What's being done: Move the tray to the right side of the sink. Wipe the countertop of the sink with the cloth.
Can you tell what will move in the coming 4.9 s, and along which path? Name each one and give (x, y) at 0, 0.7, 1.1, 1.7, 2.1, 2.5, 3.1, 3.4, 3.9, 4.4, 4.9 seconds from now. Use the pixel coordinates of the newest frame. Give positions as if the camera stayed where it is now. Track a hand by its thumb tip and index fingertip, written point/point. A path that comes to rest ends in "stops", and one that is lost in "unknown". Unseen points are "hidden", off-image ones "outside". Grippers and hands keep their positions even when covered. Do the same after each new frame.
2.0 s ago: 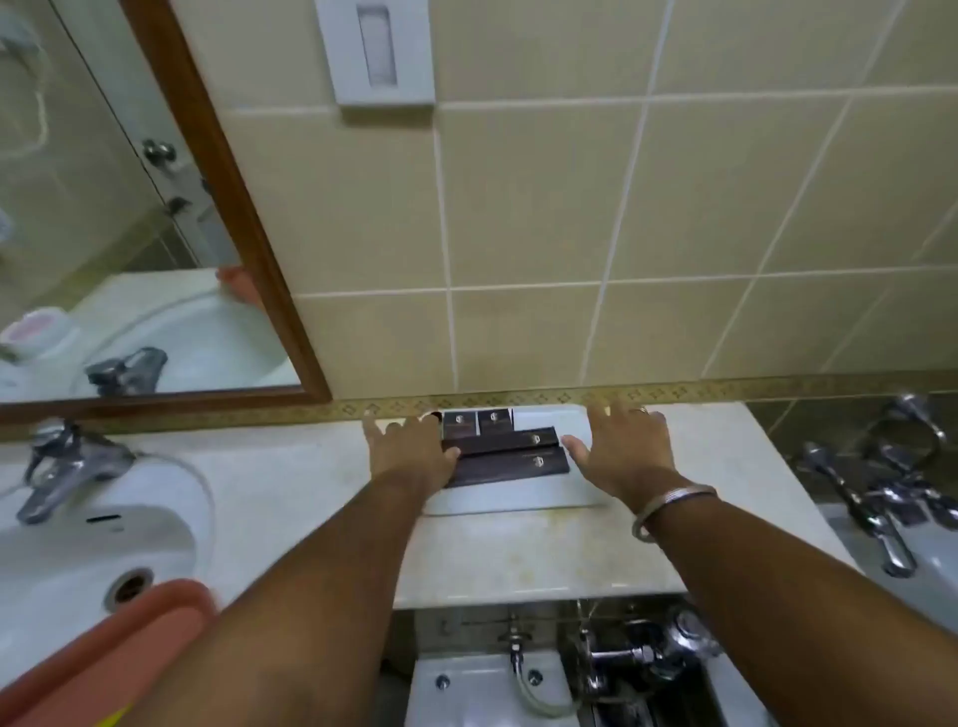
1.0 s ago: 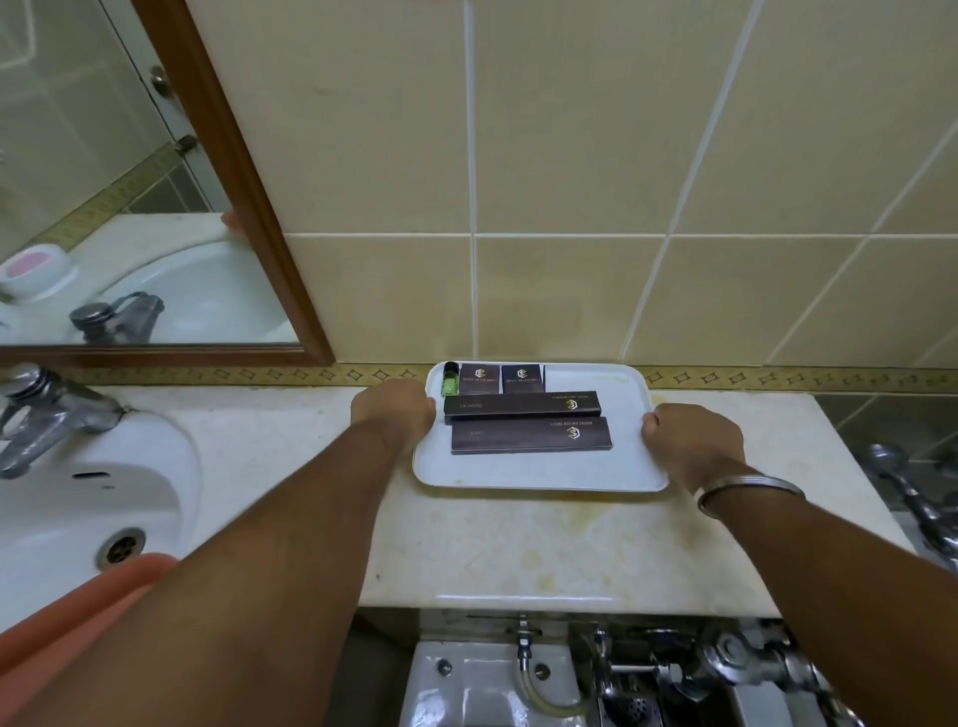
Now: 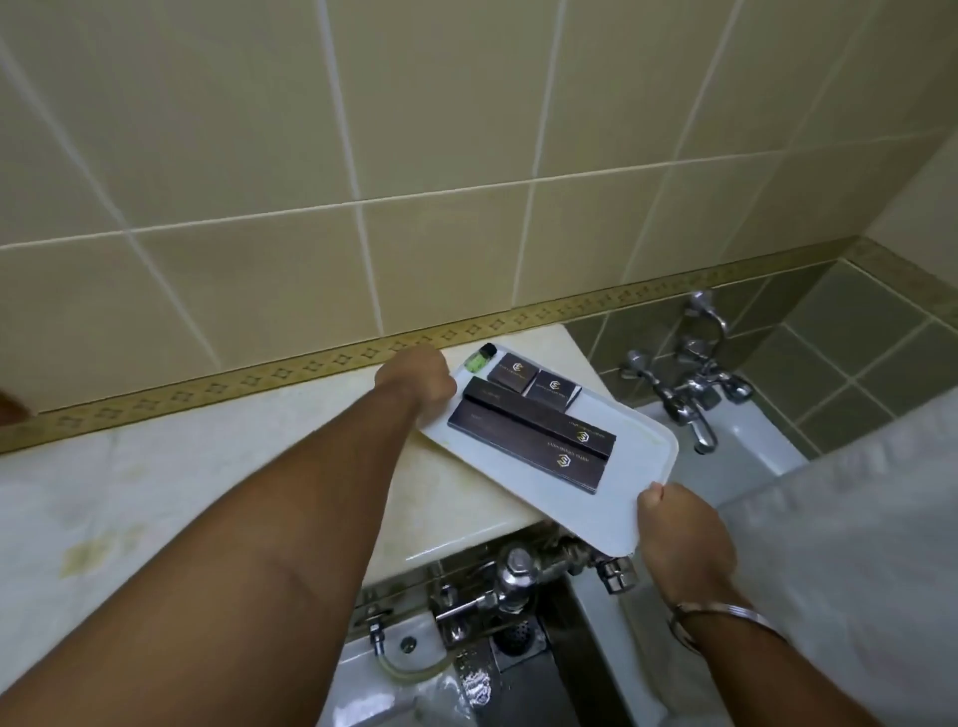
white tray with toiletries: (548, 441) (574, 423) (575, 414) (550, 398) stops
yellow-green cloth: outside outside outside outside outside outside outside outside (396, 460) (394, 469) (349, 426)
left hand: (437, 383)/(435, 394) (495, 334)/(498, 332) (489, 357)/(492, 352) (307, 524)/(306, 492) outside outside outside outside (361, 399)/(348, 376) (235, 462)/(204, 422) (234, 460)/(210, 417)
right hand: (667, 481)/(651, 511) (627, 495)/(615, 523) (627, 479)/(611, 505) (514, 472)/(516, 452) outside outside outside (49, 589)/(55, 593) (444, 478)/(456, 486) (382, 477)/(386, 422) (331, 434)/(324, 397)

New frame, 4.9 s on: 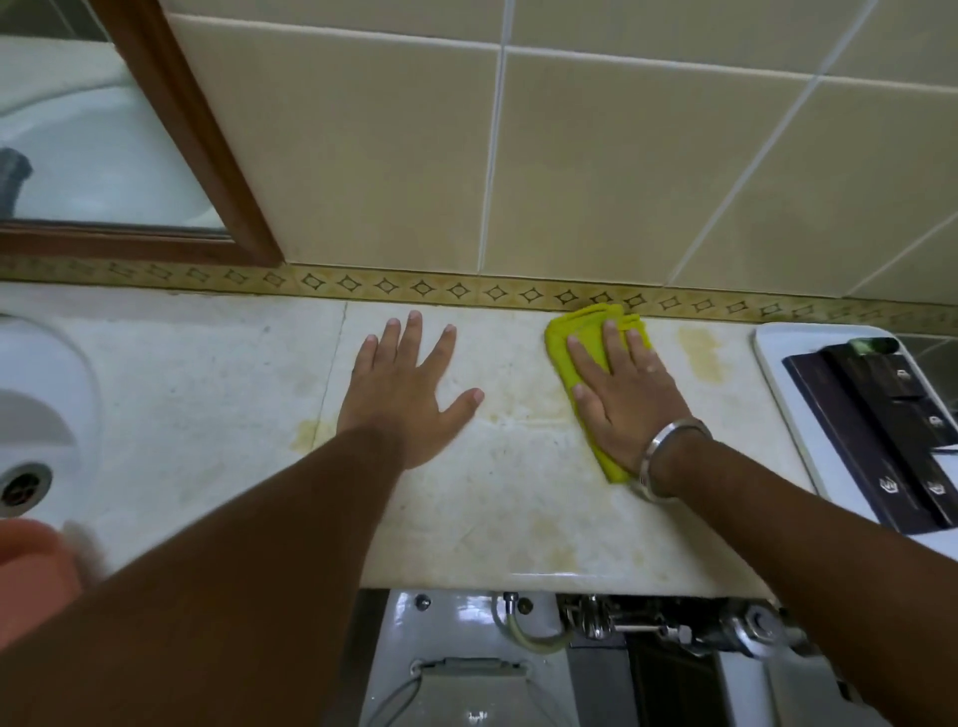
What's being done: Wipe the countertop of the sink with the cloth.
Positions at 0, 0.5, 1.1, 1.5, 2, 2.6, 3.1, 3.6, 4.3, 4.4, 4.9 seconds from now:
yellow-green cloth: (602, 387) (568, 396) (602, 493) (582, 547) (589, 527) (652, 420) (642, 428) (648, 435) (553, 437) (543, 422) (426, 445)
left hand: (475, 384)/(447, 322) (475, 385)/(447, 323) (471, 382)/(447, 323) (470, 383)/(446, 323) (472, 385)/(447, 325) (474, 384)/(447, 322) (474, 381)/(448, 320) (475, 383)/(449, 323) (275, 345)/(253, 303) (276, 340)/(252, 295) (270, 340)/(247, 293)
right hand: (578, 389)/(572, 339) (546, 406)/(536, 354) (602, 521)/(560, 477) (585, 590)/(532, 549) (587, 571)/(538, 520) (628, 421)/(612, 368) (616, 427)/(599, 373) (624, 439)/(600, 387) (524, 432)/(517, 384) (503, 408)/(507, 366) (426, 476)/(384, 462)

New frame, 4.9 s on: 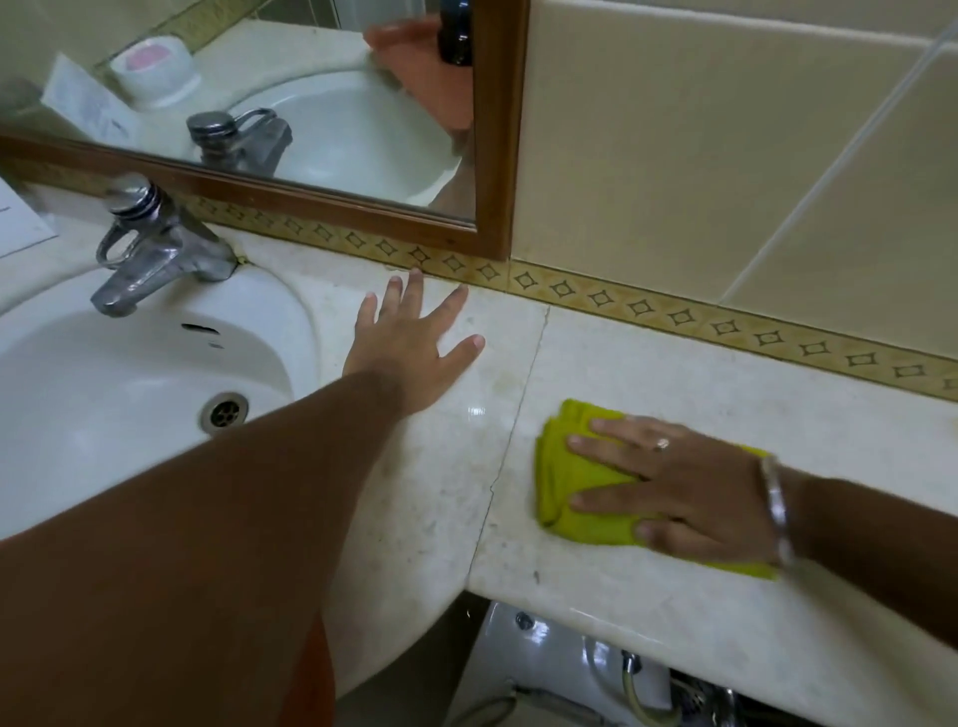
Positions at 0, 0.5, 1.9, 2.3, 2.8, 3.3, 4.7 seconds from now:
yellow-green cloth: (629, 483) (628, 514) (560, 418) (591, 391) (627, 421) outside (955, 498)
left hand: (476, 332)/(456, 280) (477, 332)/(457, 280) (476, 332)/(457, 280) (477, 332)/(457, 280) (476, 333)/(454, 282) (715, 412)/(694, 358) (777, 444)/(770, 378)
right hand: (625, 517)/(574, 487) (621, 552)/(567, 513) (533, 445)/(505, 386) (554, 394)/(541, 338) (591, 422)/(580, 360) (950, 700)/(941, 591) (894, 467)/(940, 418)

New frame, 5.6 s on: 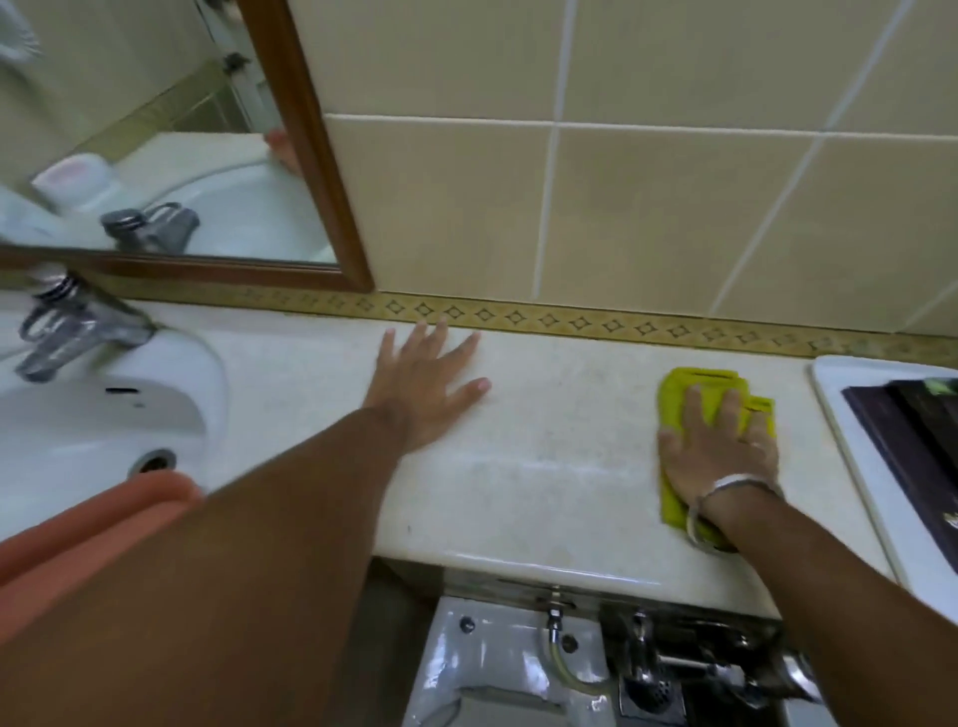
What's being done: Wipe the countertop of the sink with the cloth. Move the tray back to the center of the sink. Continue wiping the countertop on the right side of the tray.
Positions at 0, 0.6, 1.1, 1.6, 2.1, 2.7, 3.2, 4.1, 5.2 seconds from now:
white tray with toiletries: (916, 465) (916, 465) (916, 465) outside outside (651, 401) (627, 397) (621, 403) (621, 403)
yellow-green cloth: (713, 442) (411, 432) (431, 428) (431, 428) (431, 428) (431, 428) (431, 428) (415, 447) (755, 460)
left hand: (486, 378)/(476, 331) (330, 368)/(315, 336) (394, 347)/(357, 351) (861, 362)/(792, 358) (787, 372)/(764, 386) (493, 430)/(504, 445) (486, 448)/(505, 457) (395, 421)/(340, 414) (676, 419)/(673, 415)
right hand: (668, 425)/(697, 387) (391, 449)/(373, 405) (697, 474)/(694, 463) outside outside (775, 414)/(783, 448) (743, 394)/(752, 417) (459, 465)/(482, 457) (843, 496)/(881, 514)

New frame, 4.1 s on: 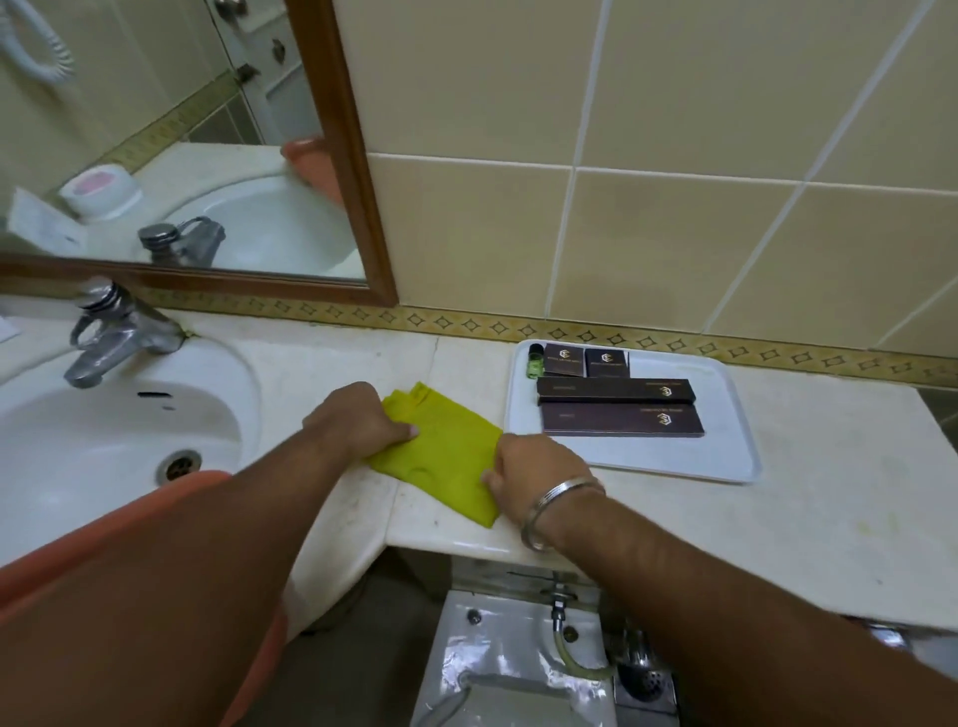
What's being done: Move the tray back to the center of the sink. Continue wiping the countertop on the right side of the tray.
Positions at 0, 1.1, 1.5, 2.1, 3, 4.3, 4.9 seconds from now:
yellow-green cloth: (442, 450) (745, 463) (919, 533) (870, 421) (894, 525) (917, 574) (920, 585)
left hand: (420, 426)/(369, 419) (676, 426)/(673, 423) (833, 496)/(809, 439) (783, 525)/(751, 453) (808, 545)/(744, 457) (816, 542)/(754, 456) (831, 550)/(784, 528)
right hand: (482, 466)/(501, 459) (819, 494)/(850, 510) outside/(957, 509) (825, 445)/(821, 403) (860, 556)/(841, 500) (831, 562)/(836, 509) outside

